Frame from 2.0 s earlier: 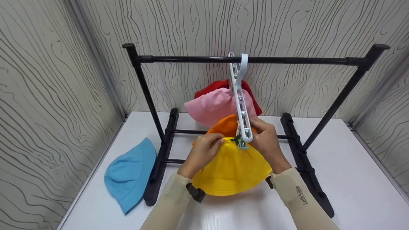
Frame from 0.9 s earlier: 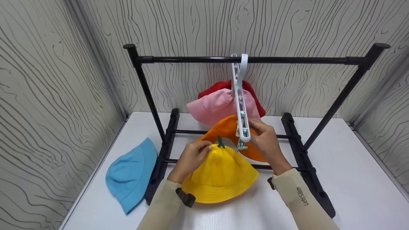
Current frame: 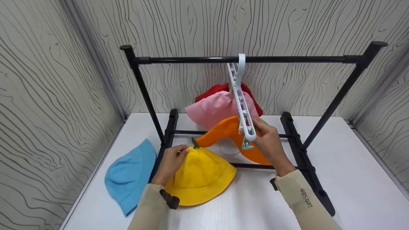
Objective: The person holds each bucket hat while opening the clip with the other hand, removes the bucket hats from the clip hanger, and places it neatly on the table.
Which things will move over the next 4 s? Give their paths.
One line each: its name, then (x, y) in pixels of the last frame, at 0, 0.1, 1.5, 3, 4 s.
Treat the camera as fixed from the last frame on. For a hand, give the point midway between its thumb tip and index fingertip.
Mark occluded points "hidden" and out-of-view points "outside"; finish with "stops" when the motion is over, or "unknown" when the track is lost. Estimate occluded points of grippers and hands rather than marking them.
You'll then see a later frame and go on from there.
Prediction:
yellow bucket hat: (199, 176) (198, 176) (192, 180) (191, 182) (191, 187)
left hand: (195, 154) (194, 154) (182, 159) (180, 161) (176, 162)
right hand: (248, 129) (248, 129) (251, 128) (255, 135) (259, 139)

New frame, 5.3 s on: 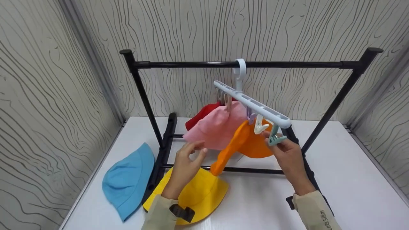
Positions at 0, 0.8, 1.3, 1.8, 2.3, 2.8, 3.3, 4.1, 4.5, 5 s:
orange bucket hat: (247, 142) (247, 142) (253, 139) (255, 139) (253, 143) (252, 147) (251, 148) (250, 152) stops
left hand: (212, 150) (236, 144) (243, 142) (244, 140) (243, 139) (239, 137) (237, 138) stops
right hand: (270, 143) (280, 128) (272, 123) unknown

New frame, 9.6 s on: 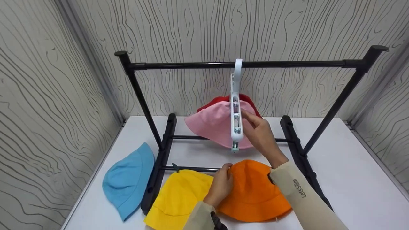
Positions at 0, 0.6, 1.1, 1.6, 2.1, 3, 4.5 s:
pink bucket hat: (220, 123) (220, 123) (220, 123) (220, 123) (220, 123) (220, 123) (227, 131)
left hand: (238, 173) (237, 176) (237, 178) (236, 178) (235, 178) (229, 166) (225, 124)
right hand: (243, 119) (243, 120) (243, 120) (244, 120) (245, 121) (252, 127) (260, 125)

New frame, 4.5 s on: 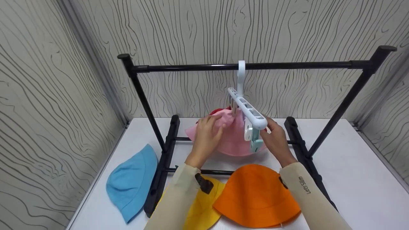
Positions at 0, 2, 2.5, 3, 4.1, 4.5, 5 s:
pink bucket hat: (230, 134) hidden (238, 138) (239, 138) (240, 139) stops
white clip hanger: (245, 106) (247, 106) (239, 106) stops
left hand: (229, 126) (239, 106) stops

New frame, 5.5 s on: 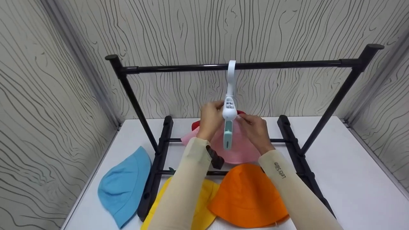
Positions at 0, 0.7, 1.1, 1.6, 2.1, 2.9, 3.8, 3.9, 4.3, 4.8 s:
pink bucket hat: (234, 142) (234, 143) (235, 143) (237, 145) (240, 144) (247, 141) (257, 142) (258, 141) (268, 146) (280, 153)
white clip hanger: (229, 105) (228, 105) (230, 105) (233, 104) (233, 106) (227, 108) (221, 104) stops
left hand: (234, 109) (233, 109) (233, 110) (231, 109) (229, 117) (220, 124) (212, 141) (210, 145) (211, 144) (211, 149)
right hand: (241, 122) (241, 124) (241, 126) (247, 127) (249, 126) (259, 125) (273, 125) (275, 125) (284, 125) (300, 133)

